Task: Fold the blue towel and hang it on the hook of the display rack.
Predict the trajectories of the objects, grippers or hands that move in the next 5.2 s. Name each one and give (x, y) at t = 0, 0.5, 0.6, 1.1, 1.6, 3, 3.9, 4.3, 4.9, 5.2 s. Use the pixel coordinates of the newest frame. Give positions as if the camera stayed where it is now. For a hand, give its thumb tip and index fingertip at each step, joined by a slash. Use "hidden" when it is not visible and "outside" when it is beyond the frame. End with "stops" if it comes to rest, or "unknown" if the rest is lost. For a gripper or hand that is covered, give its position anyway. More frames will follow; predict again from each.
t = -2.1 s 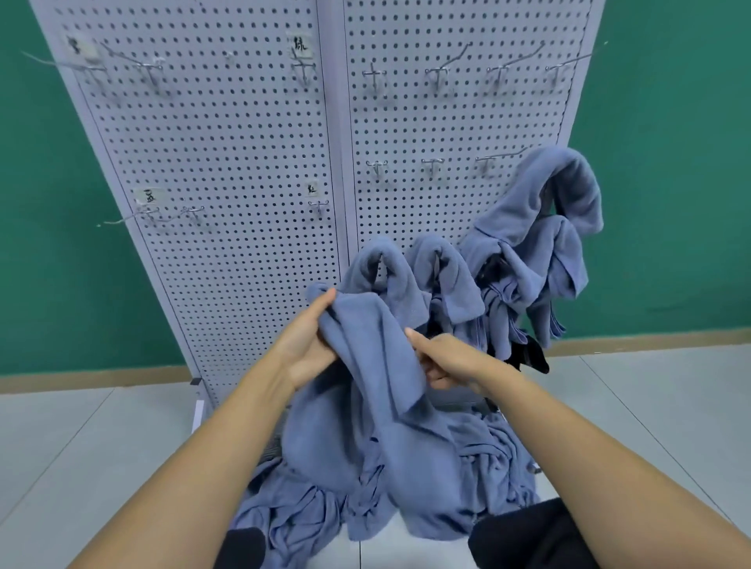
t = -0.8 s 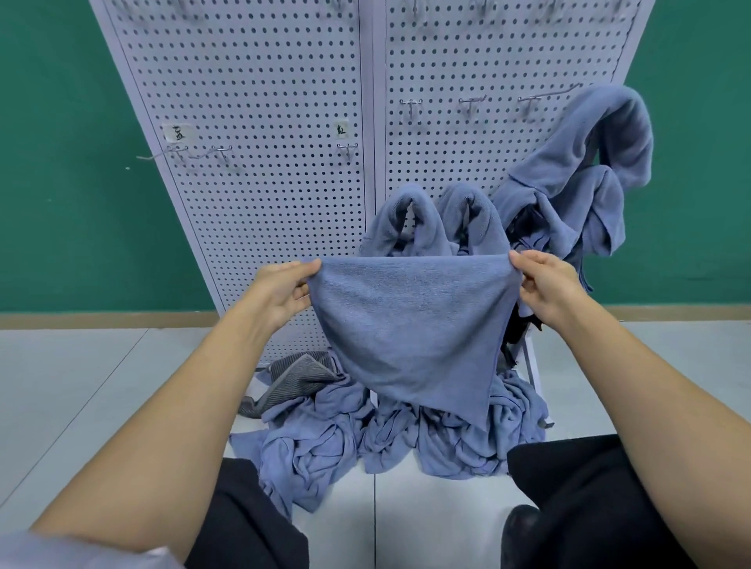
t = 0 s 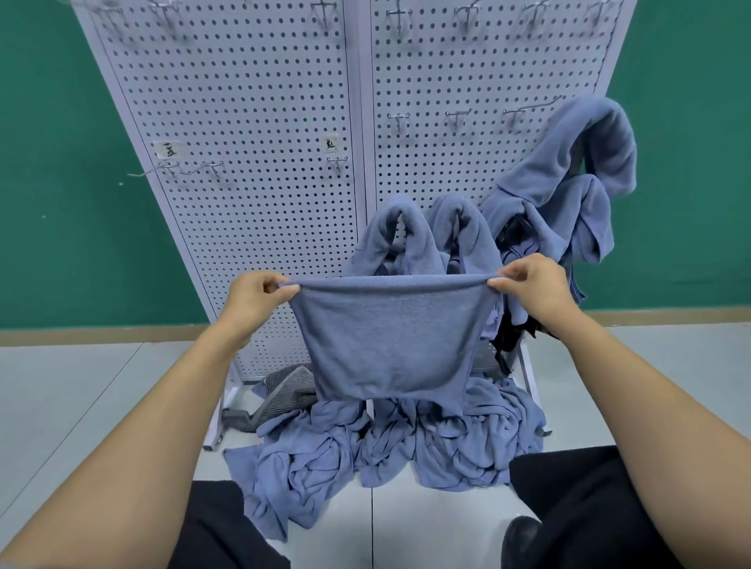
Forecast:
blue towel: (393, 338) (392, 355) (391, 361) (397, 353) (409, 361) (445, 281) (447, 256) (456, 262) (523, 182) (557, 104)
left hand: (295, 286)/(295, 292) (309, 280)/(307, 285) (335, 276)/(334, 278) (404, 270)/(403, 269) (395, 278)/(412, 271) (415, 354)/(418, 357) (338, 270)/(337, 247) (373, 246)/(361, 242) (444, 192)/(437, 188) (474, 143)/(473, 146)
right hand: (489, 280)/(494, 280) (464, 263)/(469, 274) (442, 266)/(443, 275) (410, 276)/(394, 276) (411, 299)/(416, 293) (456, 203)/(472, 222) (556, 253)/(548, 245) (536, 240)/(547, 251) (615, 153)/(609, 153) (652, 46)/(656, 40)

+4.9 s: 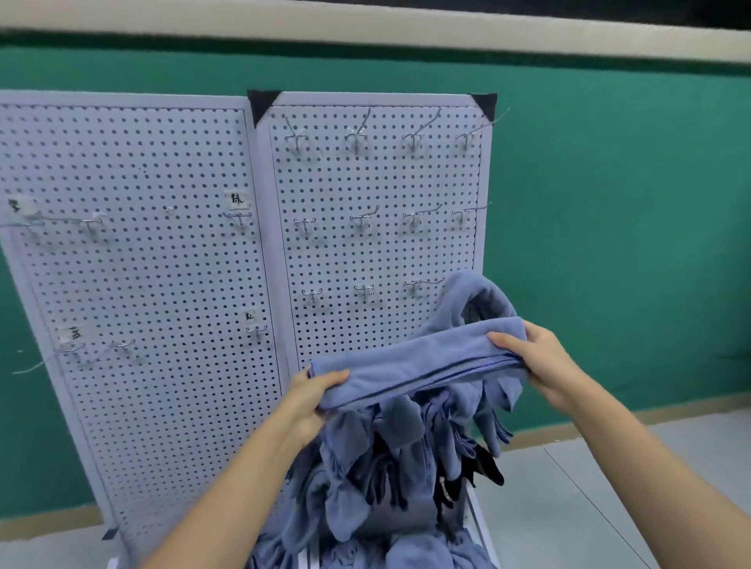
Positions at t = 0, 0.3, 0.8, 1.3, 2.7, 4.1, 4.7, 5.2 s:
blue towel: (418, 364) (437, 293) (441, 289) (444, 295) (429, 309) stops
left hand: (351, 373)/(346, 365) (378, 317)/(380, 317) (403, 314)/(380, 315) (432, 294)/(420, 272) (418, 330)/(410, 306) (368, 404)/(366, 393) outside outside
right hand: (488, 335)/(486, 331) (498, 251)/(499, 247) (489, 256)/(494, 241) (459, 278)/(457, 262) (448, 335)/(456, 308) (413, 424)/(413, 410) outside outside

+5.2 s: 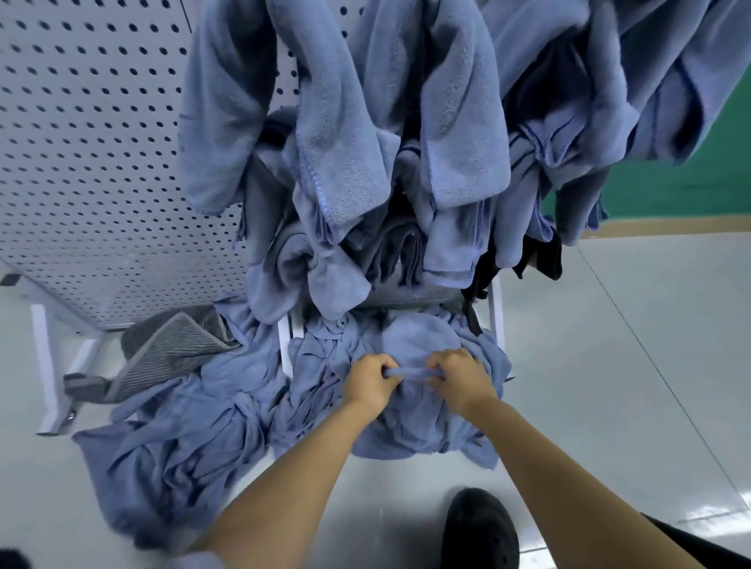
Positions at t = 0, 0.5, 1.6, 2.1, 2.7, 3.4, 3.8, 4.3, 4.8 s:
blue towel: (413, 370) (402, 365) (243, 292) (252, 266) (250, 300) (264, 321) (269, 323) (270, 333) (262, 324)
left hand: (395, 377)/(398, 378) (340, 262)/(342, 277) (59, 59)/(181, 104) outside outside outside outside outside outside
right hand: (433, 375)/(434, 381) (432, 319)/(453, 329) (303, 233)/(320, 292) (330, 194)/(295, 222) (442, 201)/(470, 172) (441, 194)/(422, 183) (445, 219)/(433, 185) (447, 222)/(444, 194) (486, 219)/(487, 223)

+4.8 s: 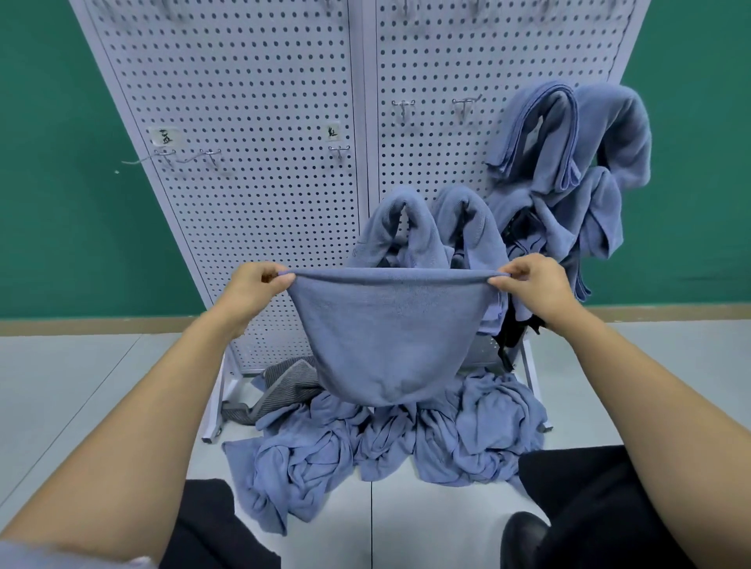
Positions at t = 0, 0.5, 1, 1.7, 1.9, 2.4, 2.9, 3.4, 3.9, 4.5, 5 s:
blue towel: (388, 333) (394, 341) (397, 339) (409, 328) (413, 337) (397, 334) (443, 312) (474, 241) (453, 223) (479, 220) (498, 110)
left hand: (291, 273)/(294, 286) (324, 262)/(324, 267) (396, 252)/(401, 258) (372, 252)/(384, 255) (404, 289)/(397, 269) (400, 271)/(403, 273) (379, 314)/(374, 315) (386, 276)/(401, 284) (334, 227)/(350, 208) (412, 210)/(392, 196) (453, 144)/(446, 139)
right hand: (493, 279)/(494, 281) (462, 261)/(460, 266) (409, 262)/(398, 261) (424, 275)/(437, 279) (418, 274)/(430, 274) (417, 286)/(420, 287) (411, 232)/(427, 244) (555, 132)/(547, 153) (585, 224)/(570, 215) (570, 176)/(598, 163) outside

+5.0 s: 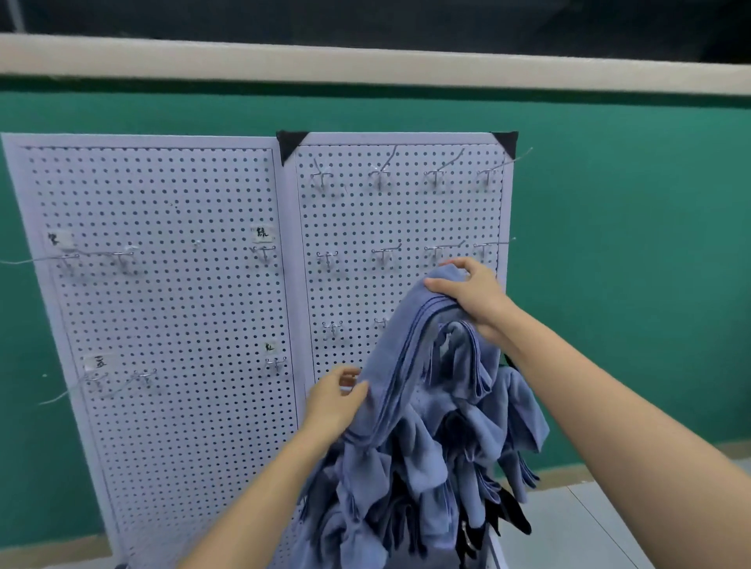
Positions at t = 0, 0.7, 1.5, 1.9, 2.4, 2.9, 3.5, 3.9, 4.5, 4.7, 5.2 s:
blue towel: (405, 346) (403, 311) (382, 319) (392, 335) (382, 354) stops
left hand: (369, 377)/(365, 370) (366, 336)/(370, 312) (366, 319)/(376, 302) (380, 339)/(375, 308) (375, 395)/(368, 378) outside outside outside (379, 559)/(369, 512) (327, 515)/(338, 517) (284, 526)/(289, 532)
right hand: (424, 280)/(438, 267) (425, 280)/(429, 270) (408, 324)/(398, 316) (404, 342)/(399, 322) (420, 425)/(424, 402) outside outside outside (376, 508)/(389, 515) (346, 515)/(360, 527) (317, 553)/(315, 557)

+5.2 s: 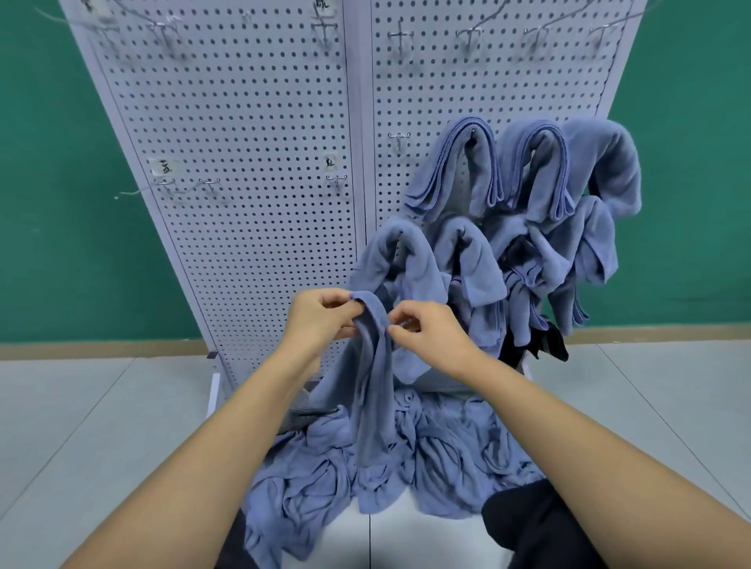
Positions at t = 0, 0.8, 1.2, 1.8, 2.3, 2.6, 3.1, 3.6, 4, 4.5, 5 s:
blue towel with printed logo: (370, 381) (387, 391) (395, 393) (383, 362) (348, 307) (361, 331) (383, 339) (396, 285) (388, 284) (401, 268) (402, 290)
left hand: (360, 302)/(366, 304) (330, 312)/(338, 319) (394, 340)/(389, 350) (351, 282)/(372, 290) (316, 249)/(347, 251) (306, 261)/(335, 264) (286, 263)/(303, 268) (275, 191)/(285, 201) (260, 173)/(270, 176) (274, 167)/(273, 169) (290, 191)/(288, 187)
right hand: (389, 328)/(388, 331) (384, 327)/(399, 344) (390, 303)/(403, 326) (424, 297)/(431, 325) (398, 328)/(392, 331) (445, 277)/(454, 308) (461, 257)/(451, 262) (523, 149)/(521, 172) (508, 180)/(525, 189) (520, 165)/(527, 149) (515, 194)/(516, 178)

